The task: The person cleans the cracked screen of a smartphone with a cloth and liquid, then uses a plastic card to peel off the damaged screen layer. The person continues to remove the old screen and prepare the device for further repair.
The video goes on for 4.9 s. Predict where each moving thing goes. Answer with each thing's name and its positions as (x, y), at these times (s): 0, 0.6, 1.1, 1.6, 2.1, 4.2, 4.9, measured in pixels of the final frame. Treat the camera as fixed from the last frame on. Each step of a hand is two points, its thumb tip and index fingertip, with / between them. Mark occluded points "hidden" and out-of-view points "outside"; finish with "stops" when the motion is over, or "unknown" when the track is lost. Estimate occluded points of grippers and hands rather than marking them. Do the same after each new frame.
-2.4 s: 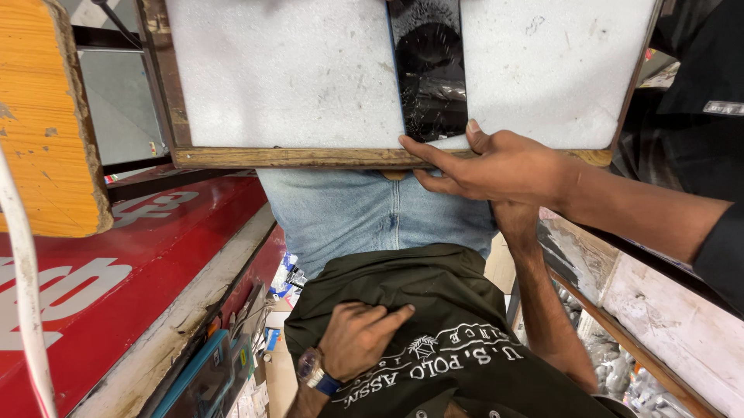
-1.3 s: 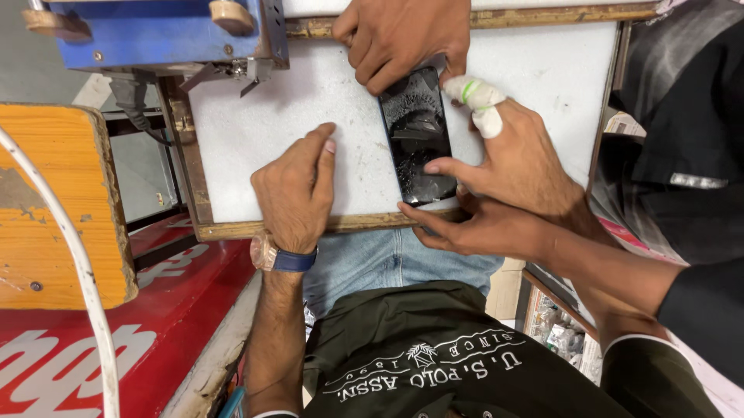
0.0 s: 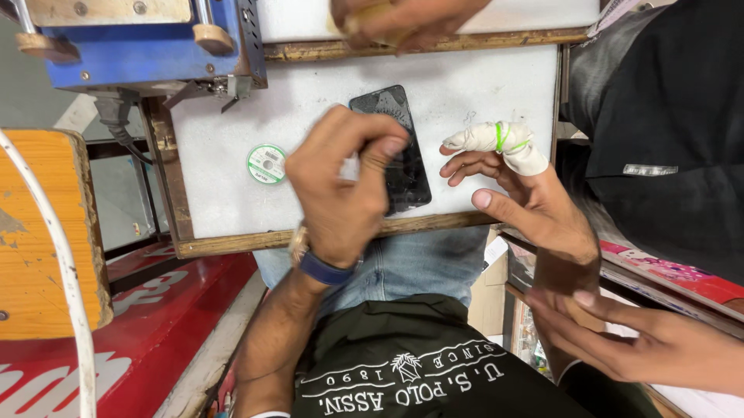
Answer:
blue smartphone with cracked screen: (393, 150) (393, 150) (393, 150) (393, 150) (393, 150) (393, 150) (418, 153)
white cloth with green rubber band: (502, 142) (483, 157) (478, 154) (477, 154) (482, 161) hidden hidden
left hand: (390, 139)/(391, 139) (430, 187)/(420, 142) (422, 165)/(414, 136) (449, 167)/(430, 129) (411, 180)/(428, 155) (426, 163)/(342, 112) (437, 164)/(397, 108)
right hand: (476, 197)/(461, 141) (440, 202)/(439, 145) (447, 199)/(442, 147) (444, 197)/(442, 146) (441, 214)/(443, 153) unknown

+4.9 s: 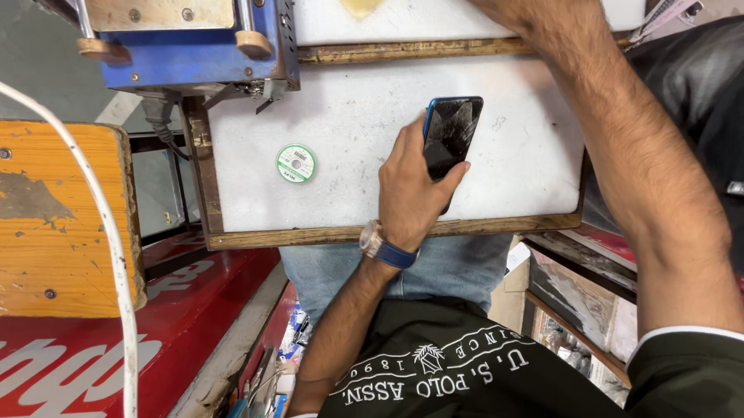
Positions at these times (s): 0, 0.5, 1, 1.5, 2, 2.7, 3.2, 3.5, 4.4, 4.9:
blue smartphone with cracked screen: (445, 151) (414, 141) (433, 159) (434, 162) (433, 163) (442, 166) (443, 169) (443, 172) (440, 233) (421, 314)
white plastic card with blue print: hidden (536, 116) (514, 100) (503, 99) (488, 119) (501, 103) (514, 99) (518, 111) (496, 168) (460, 268)
white cloth with green rubber band: hidden (642, 64) (622, 67) (600, 73) (569, 89) (576, 59) (568, 46) (560, 47) (537, 126) (480, 241)
left hand: (466, 161)/(429, 105) (426, 136)/(428, 101) (431, 138)/(454, 123) (431, 140)/(456, 125) (436, 142)/(458, 128) (456, 164)/(463, 135) (442, 177)/(462, 143) (410, 170)/(463, 148) (403, 180)/(450, 164) (394, 259)/(425, 261)

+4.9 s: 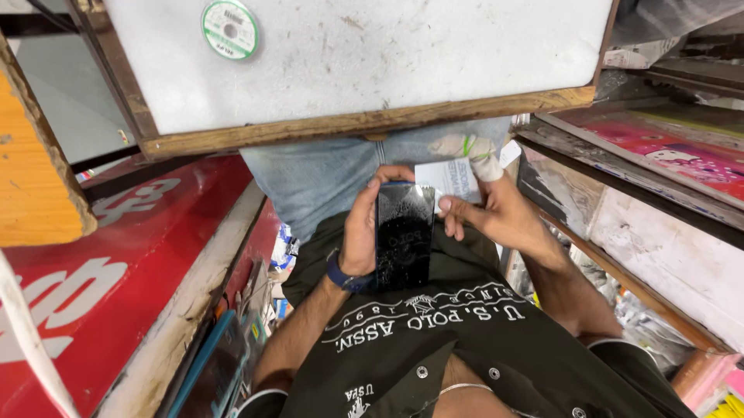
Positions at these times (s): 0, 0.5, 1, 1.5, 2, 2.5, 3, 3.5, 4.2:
blue smartphone with cracked screen: (405, 235) (423, 55) outside outside outside outside outside outside outside
white plastic card with blue print: (446, 182) outside outside outside outside outside outside outside outside
white cloth with green rubber band: (470, 151) outside outside outside hidden hidden hidden hidden hidden
left hand: (373, 175)/(407, 177) outside outside outside outside outside outside outside outside
right hand: (442, 204)/(440, 147) (486, 7)/outside outside outside outside outside outside outside outside

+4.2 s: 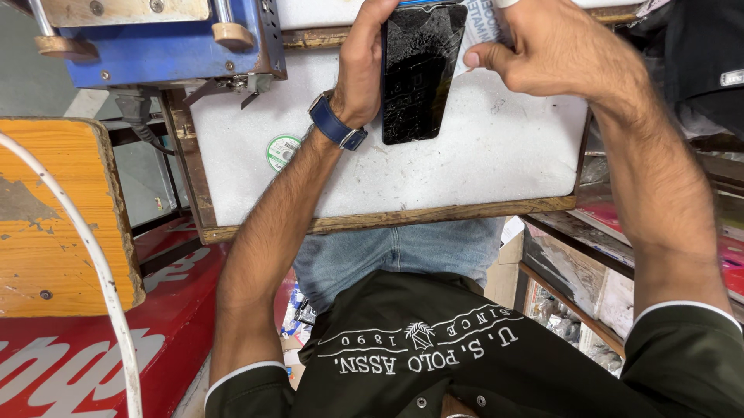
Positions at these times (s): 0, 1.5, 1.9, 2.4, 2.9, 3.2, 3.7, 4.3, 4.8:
blue smartphone with cracked screen: (420, 75) (415, 71) (416, 72) (419, 74) (419, 74) (419, 73) (419, 73) (419, 76) (438, 189)
white plastic card with blue print: (477, 30) (480, 30) (480, 30) (483, 30) (488, 30) (487, 30) (486, 29) (481, 37) (497, 154)
white cloth with green rubber band: hidden (533, 9) (533, 10) (535, 11) (535, 12) (534, 10) (536, 10) (528, 16) (521, 104)
left hand: (377, 1)/(421, 1) (363, 12)/outside (364, 12)/outside (369, 13)/outside (371, 9)/outside (370, 9)/outside (372, 9)/outside (373, 8)/(414, 1) (419, 105)/(482, 121)
right hand: (469, 60)/(477, 20) (463, 61)/outside (461, 60)/outside (459, 60)/outside (461, 59)/outside (459, 60)/outside (466, 62)/outside (456, 55)/outside (476, 178)/(492, 93)

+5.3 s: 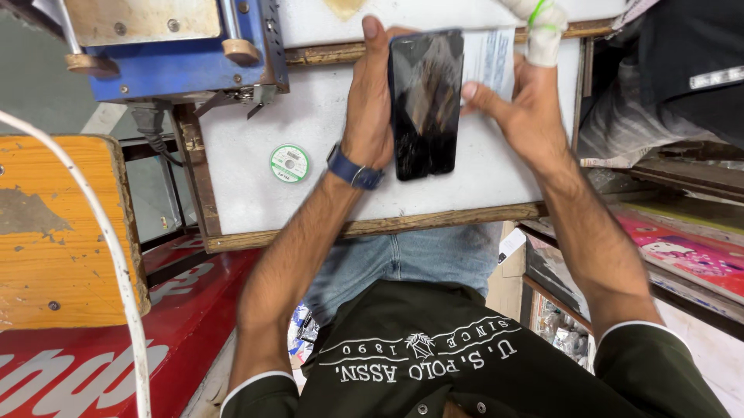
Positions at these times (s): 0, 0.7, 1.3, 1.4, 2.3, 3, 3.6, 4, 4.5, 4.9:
blue smartphone with cracked screen: (425, 104) (405, 135) (409, 138) (409, 137) (414, 141) (414, 141) (414, 141) (414, 141) (419, 138) (419, 139)
white plastic card with blue print: (482, 62) (451, 100) (451, 107) (450, 106) (479, 120) (479, 120) (479, 120) (479, 120) (463, 113) (461, 120)
white cloth with green rubber band: (541, 20) (495, 70) (494, 69) (496, 64) (505, 113) (514, 166) hidden hidden hidden hidden
left hand: (367, 32)/(427, 50) (401, 126)/(348, 74) (402, 226)/(409, 88) (405, 224)/(410, 89) (466, 109)/(468, 91) (468, 111)/(452, 114) unknown
right hand: (467, 88)/(485, 41) (439, 117)/(454, 83) (446, 118)/(464, 66) (444, 114)/(469, 56) (485, 158)/(482, 107) (492, 231)/(474, 195) (518, 250)/(536, 199) (471, 141)/(499, 97) (446, 117)/(456, 84) (442, 133)/(445, 94)

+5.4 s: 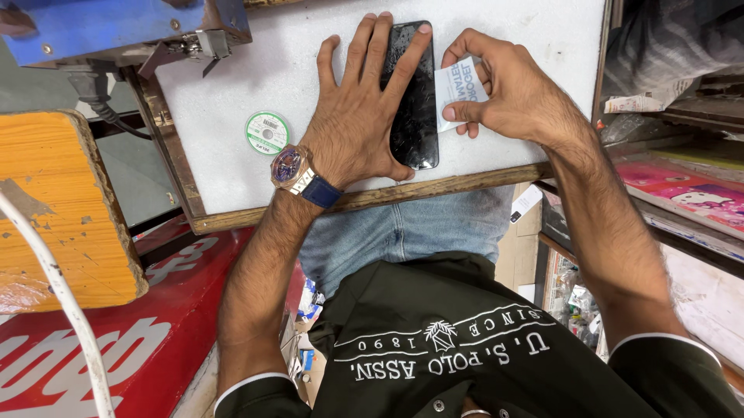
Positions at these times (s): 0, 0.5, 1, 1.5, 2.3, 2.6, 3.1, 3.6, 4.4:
blue smartphone with cracked screen: (409, 96) (407, 93) (408, 92) (408, 92) (418, 94) (416, 86) (419, 101) (415, 111) (395, 114)
white plastic card with blue print: (458, 93) (459, 109) (458, 117) (458, 105) (476, 43) (486, 83) (491, 80) (504, 110) (446, 84)
left hand: (409, 184)/(422, 33) (408, 182)/(417, 31) (408, 179)/(416, 30) (412, 179)/(423, 33) (463, 114)/(406, 8) (433, 119)/outside (428, 134)/(464, 25) (418, 124)/(491, 43) (389, 162)/(346, 58)
right hand: (445, 111)/(446, 71) (445, 125)/(448, 89) (445, 131)/(449, 98) (446, 110)/(449, 81) (459, 22)/(467, 9) (474, 48)/(478, 38) (471, 47)/(479, 39) (487, 77)/(486, 69) (439, 78)/(439, 70)

